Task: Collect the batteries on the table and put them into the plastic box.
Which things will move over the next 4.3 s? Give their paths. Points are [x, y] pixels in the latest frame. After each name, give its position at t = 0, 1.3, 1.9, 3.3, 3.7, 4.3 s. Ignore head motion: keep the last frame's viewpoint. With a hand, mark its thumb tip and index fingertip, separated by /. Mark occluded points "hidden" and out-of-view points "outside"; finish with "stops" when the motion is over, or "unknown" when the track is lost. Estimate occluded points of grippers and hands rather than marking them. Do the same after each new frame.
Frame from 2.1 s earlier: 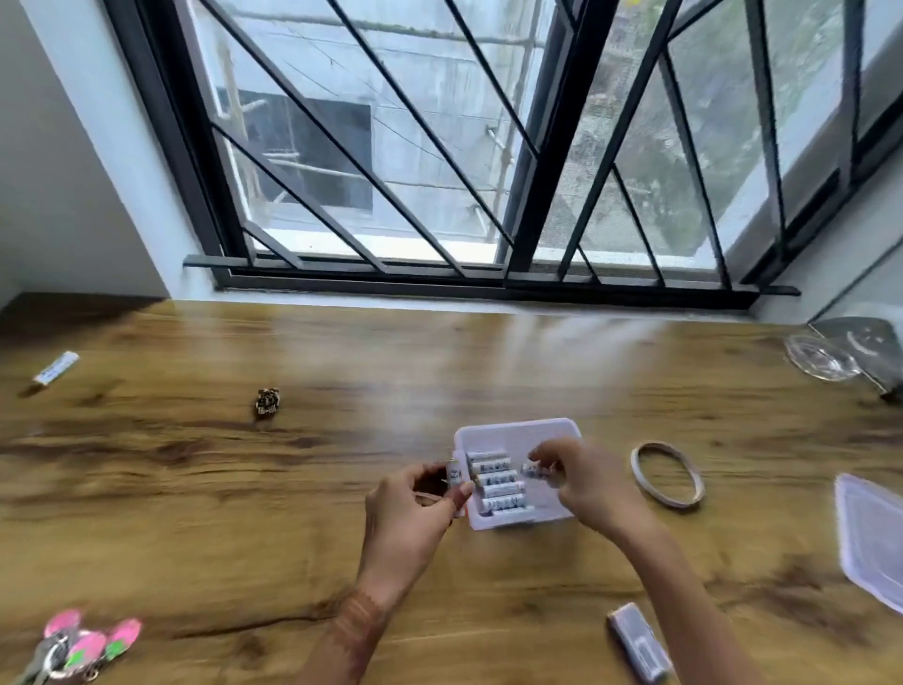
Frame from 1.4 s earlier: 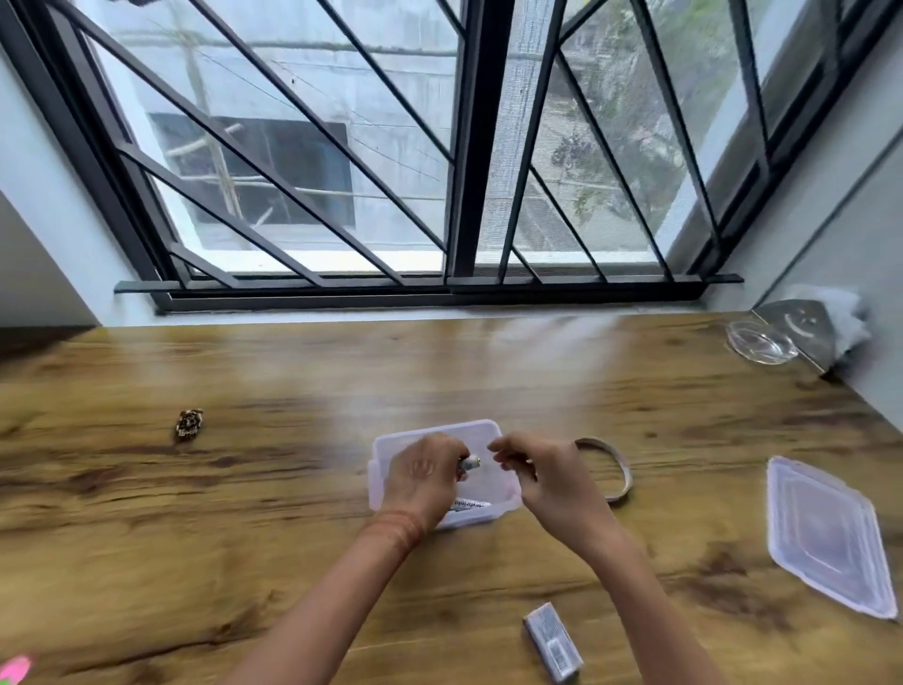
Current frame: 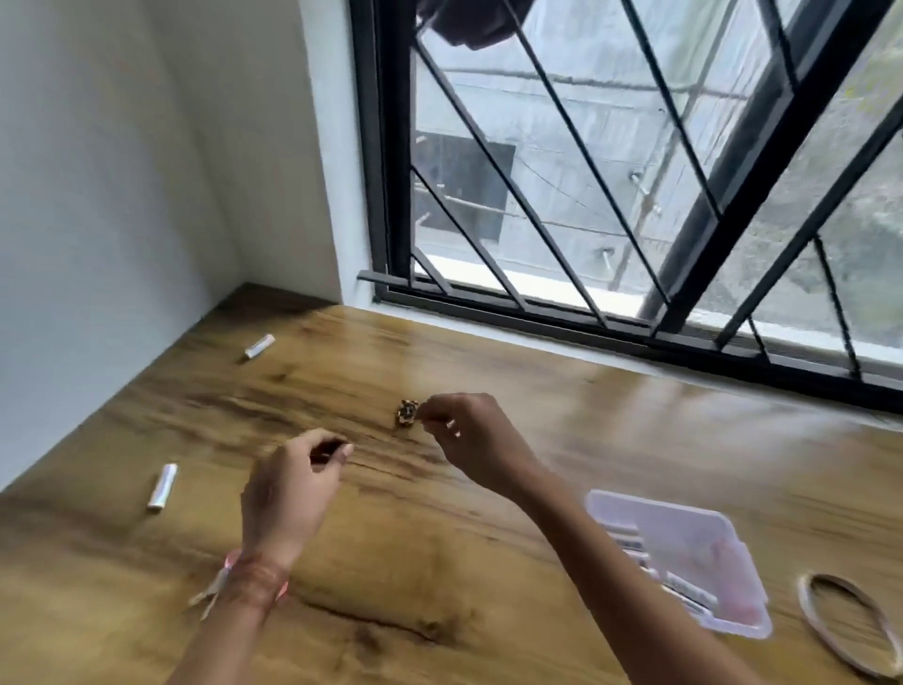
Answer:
white battery: [260, 346] [328, 410] [686, 539] hidden hidden hidden
white battery: [164, 486] [229, 460] [529, 502] hidden hidden hidden
left hand: [349, 442]/[347, 441] [241, 459]/[237, 460] [513, 488]/[510, 479] [699, 534]/[706, 539] [818, 577]/[818, 571] [845, 609]/[846, 598]
right hand: [430, 419]/[416, 415] [345, 417]/[332, 407] [692, 555]/[680, 544] [847, 626]/[838, 607] outside outside

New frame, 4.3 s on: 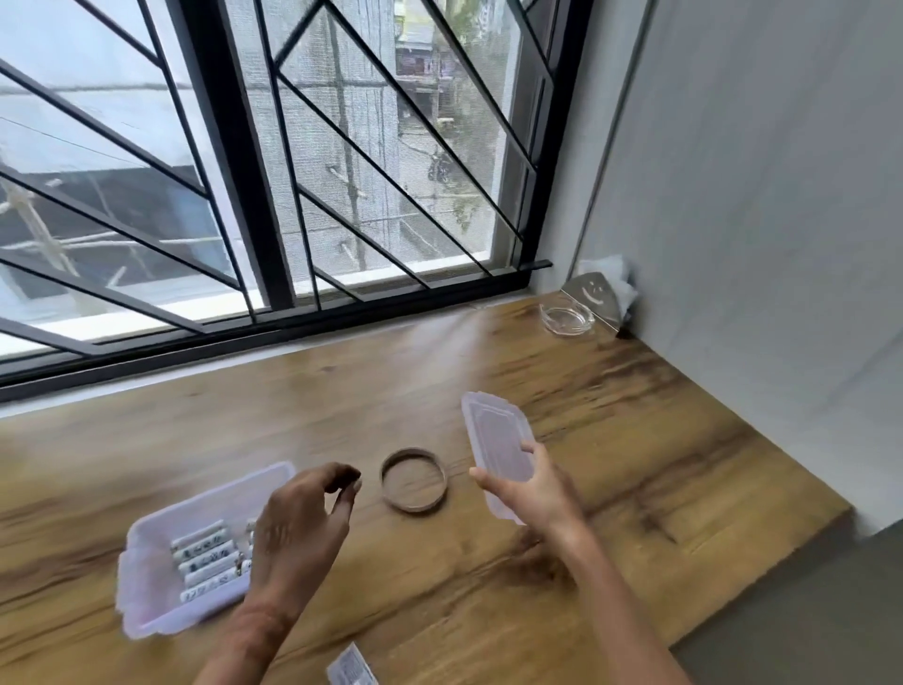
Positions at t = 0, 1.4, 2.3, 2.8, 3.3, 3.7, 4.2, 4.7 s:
clear plastic box with red latches: [205, 551] [205, 551] [226, 554] [223, 555] [224, 554] [240, 532] [443, 451] [632, 376]
clear plastic lid: [501, 452] [229, 520] [232, 533] [227, 535] [226, 535] [243, 514] [444, 438] [633, 372]
left hand: [356, 485]/[358, 475] [122, 530]/[101, 606] [148, 552]/[145, 609] [144, 564]/[145, 570] [138, 567]/[119, 556] [159, 535]/[155, 530] [389, 430]/[380, 416] [584, 355]/[579, 344]
right hand: [470, 470]/[522, 438] [283, 490]/[313, 522] [270, 515]/[299, 521] [285, 510]/[288, 507] [283, 506]/[286, 496] [304, 496]/[302, 503] [497, 445]/[497, 456] [670, 391]/[667, 404]

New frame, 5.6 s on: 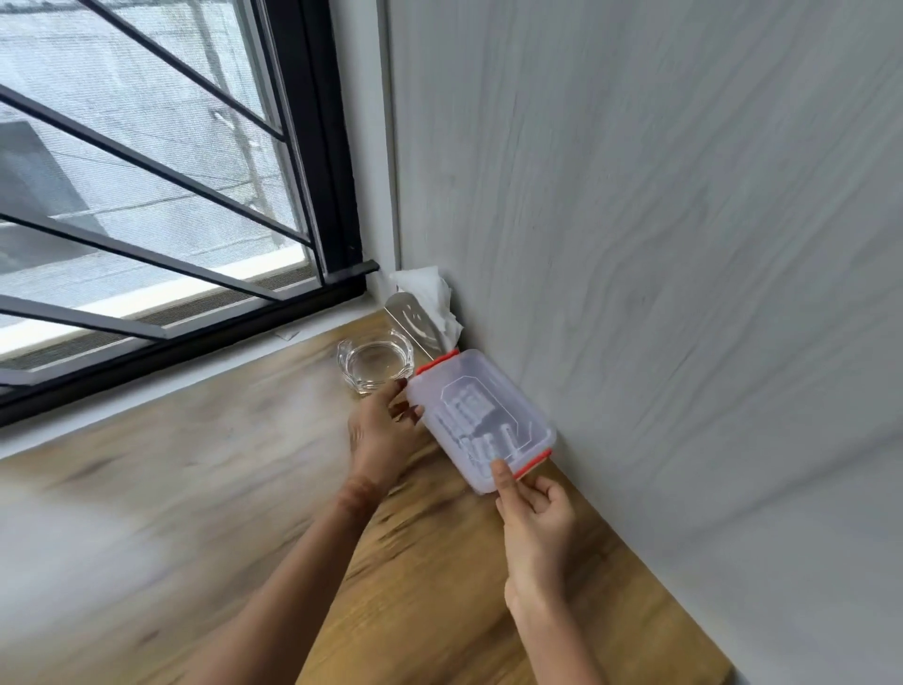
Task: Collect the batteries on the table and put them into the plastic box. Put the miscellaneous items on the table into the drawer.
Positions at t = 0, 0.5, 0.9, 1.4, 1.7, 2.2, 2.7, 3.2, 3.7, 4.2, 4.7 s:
left hand: [418, 405]/[410, 375] [282, 582]/[287, 541] outside unknown
right hand: [497, 458]/[518, 467] [403, 570]/[438, 561] outside unknown

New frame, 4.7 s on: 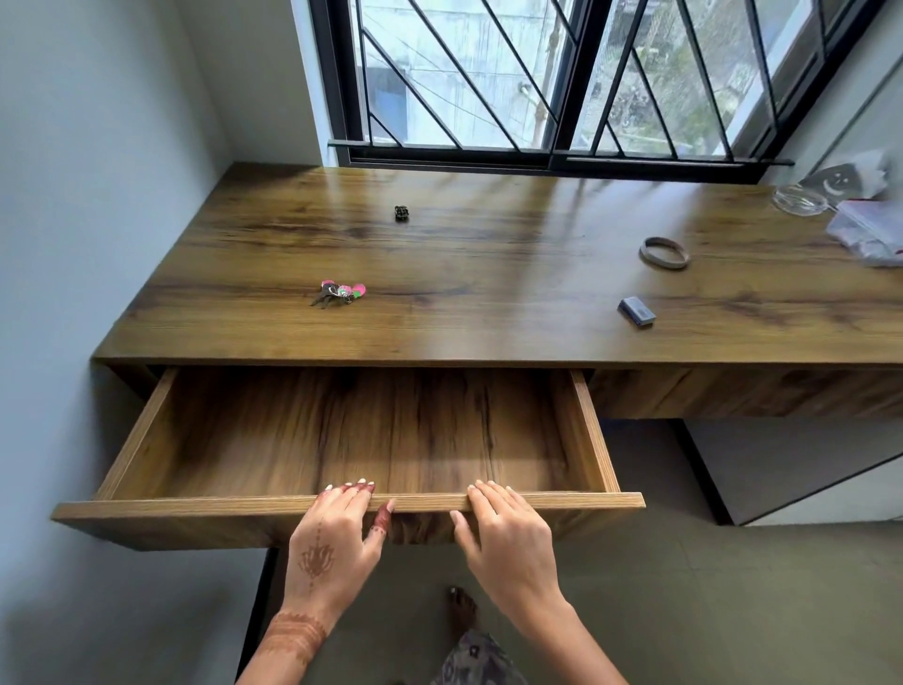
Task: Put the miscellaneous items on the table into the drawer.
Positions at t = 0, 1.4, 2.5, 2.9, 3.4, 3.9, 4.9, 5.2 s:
keys with pink strawberry charms: [339, 294] [361, 298] [486, 450] [482, 429] stops
small grey-white rectangular box: [636, 311] [529, 323] [520, 435] stops
metal bangle: [665, 254] [665, 254] [665, 254] [665, 254] [665, 252] [573, 255] [488, 269] [453, 315]
small dark hair clip: [401, 213] [401, 213] [401, 213] [401, 213] [401, 213] [401, 213] [392, 261] [373, 332]
wooden drawer: [353, 514] [368, 487] stops
left hand: [392, 512]/[368, 510] [348, 305]/[351, 296] [469, 432]/[481, 429] [481, 361]/[494, 346] [499, 322]/[508, 304] [431, 252]/[421, 240] [397, 268]/[388, 254] [386, 346]/[374, 321]
right hand: [453, 517]/[462, 503] [522, 334]/[527, 305] [522, 415]/[527, 419] [579, 319]/[584, 324] [651, 263]/[657, 257] [576, 288]/[571, 271] [494, 312]/[488, 296] [469, 354]/[460, 354]

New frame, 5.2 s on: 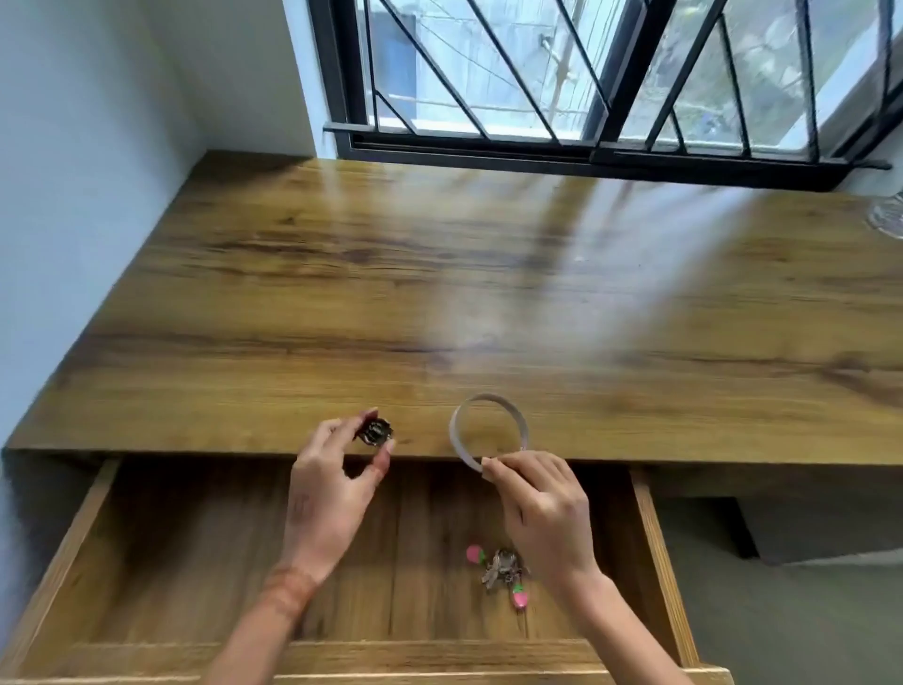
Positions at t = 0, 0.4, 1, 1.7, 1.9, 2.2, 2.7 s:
metal bangle: [488, 432] [409, 554] [388, 582] [374, 576] [374, 576] hidden hidden
small dark hair clip: [374, 431] [320, 535] [301, 559] [302, 543] hidden hidden hidden
wooden drawer: [367, 636] [367, 636] [367, 636] [362, 625] [362, 584] [373, 497] [382, 477]
left hand: [391, 448]/[376, 409] [339, 535]/[317, 502] [319, 544]/[293, 512] [372, 662]/[303, 538] [374, 609]/[305, 495] [376, 496]/[318, 420] [334, 463]/[315, 425]
right hand: [504, 467]/[491, 463] [443, 591]/[435, 588] [408, 580]/[413, 584] [400, 663]/[440, 540] [400, 605]/[445, 497] [416, 507]/[448, 422] [452, 442]/[443, 422]

